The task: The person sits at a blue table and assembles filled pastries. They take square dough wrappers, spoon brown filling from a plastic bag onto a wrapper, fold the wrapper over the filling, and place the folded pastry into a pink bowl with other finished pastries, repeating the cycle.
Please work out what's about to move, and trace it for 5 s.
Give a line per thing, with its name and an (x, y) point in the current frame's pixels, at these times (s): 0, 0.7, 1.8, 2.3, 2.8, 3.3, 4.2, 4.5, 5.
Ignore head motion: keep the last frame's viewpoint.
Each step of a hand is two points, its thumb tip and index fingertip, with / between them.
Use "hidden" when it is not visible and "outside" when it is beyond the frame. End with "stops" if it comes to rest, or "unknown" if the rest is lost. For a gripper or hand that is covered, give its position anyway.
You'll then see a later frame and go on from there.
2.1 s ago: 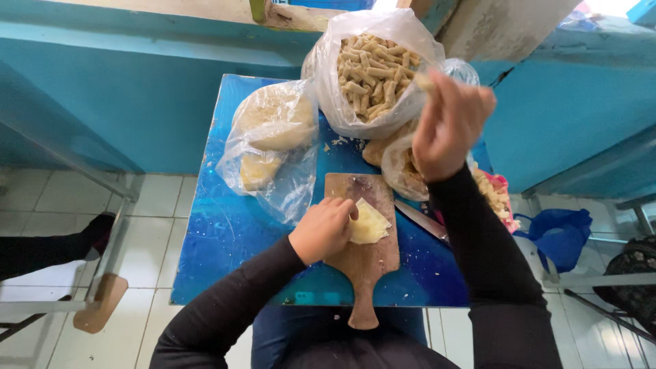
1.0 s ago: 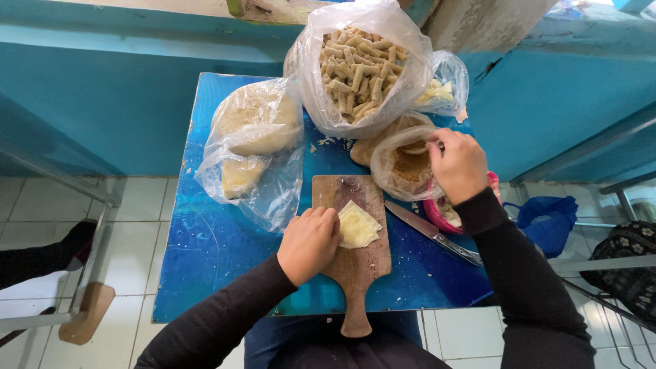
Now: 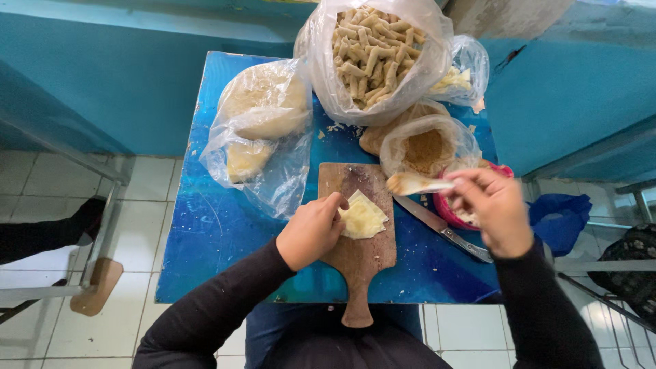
small white plastic spoon: (418, 184) (380, 214) (422, 160) stops
left hand: (341, 223)/(343, 206) (347, 220)/(350, 203) (352, 230)/(363, 212) (345, 232)/(355, 226) (353, 223)/(353, 224) (355, 216)/(352, 217) (345, 222)/(346, 217) (351, 217)/(347, 217) (355, 223)/(349, 219)
right hand: (459, 182)/(450, 178) (428, 243)/(411, 228) (377, 232)/(371, 223) (374, 242)/(368, 228) (374, 226)/(372, 222) (372, 237)/(376, 226) (364, 220)/(364, 216) (363, 219)/(367, 217) (365, 219)/(371, 219)

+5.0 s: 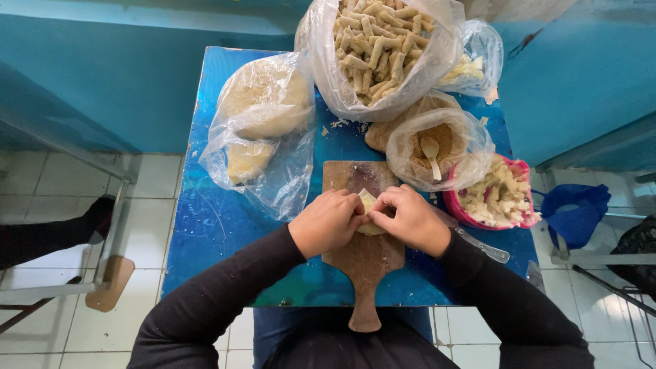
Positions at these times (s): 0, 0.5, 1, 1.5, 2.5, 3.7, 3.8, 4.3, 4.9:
small white plastic spoon: (432, 156) (432, 156) (432, 156) (432, 156) (432, 156) (440, 141) (440, 141) (448, 142) (379, 208)
square yellow dough wrapper: (367, 204) (367, 201) (365, 199) (365, 197) (383, 151) hidden hidden hidden hidden
left hand: (363, 221)/(356, 216) (352, 214)/(356, 211) (348, 212)/(354, 208) (349, 206)/(353, 202) (368, 158)/(371, 148) (349, 209)/(339, 199) (349, 210)/(338, 199) (347, 210)/(345, 204) (353, 207)/(350, 192)
right hand: (373, 216)/(379, 216) (375, 214)/(369, 209) (372, 210)/(370, 207) (373, 206)/(369, 198) (416, 188)/(422, 164) (444, 130)/(443, 127) (447, 131)/(445, 130) (482, 127)/(469, 130) (403, 223)/(390, 214)

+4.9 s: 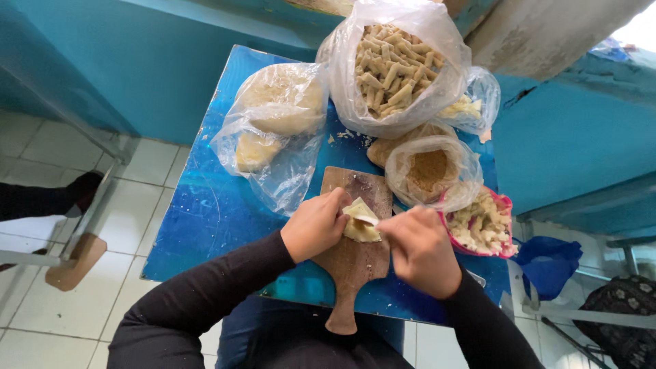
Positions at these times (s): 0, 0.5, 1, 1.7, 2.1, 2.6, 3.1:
small white plastic spoon: (372, 220) (443, 178) (434, 188) stops
left hand: (346, 218)/(345, 203) (346, 217)/(352, 203) (355, 220)/(361, 210) (353, 228)/(359, 216) (350, 227)/(350, 227) (358, 225)/(349, 223) (357, 217)/(357, 205)
right hand: (392, 238)/(382, 227) (447, 191)/(446, 182) (376, 238)/(383, 235) (367, 230)/(367, 222) (374, 244)/(365, 231) (371, 228)/(374, 226) (370, 219)/(376, 211)

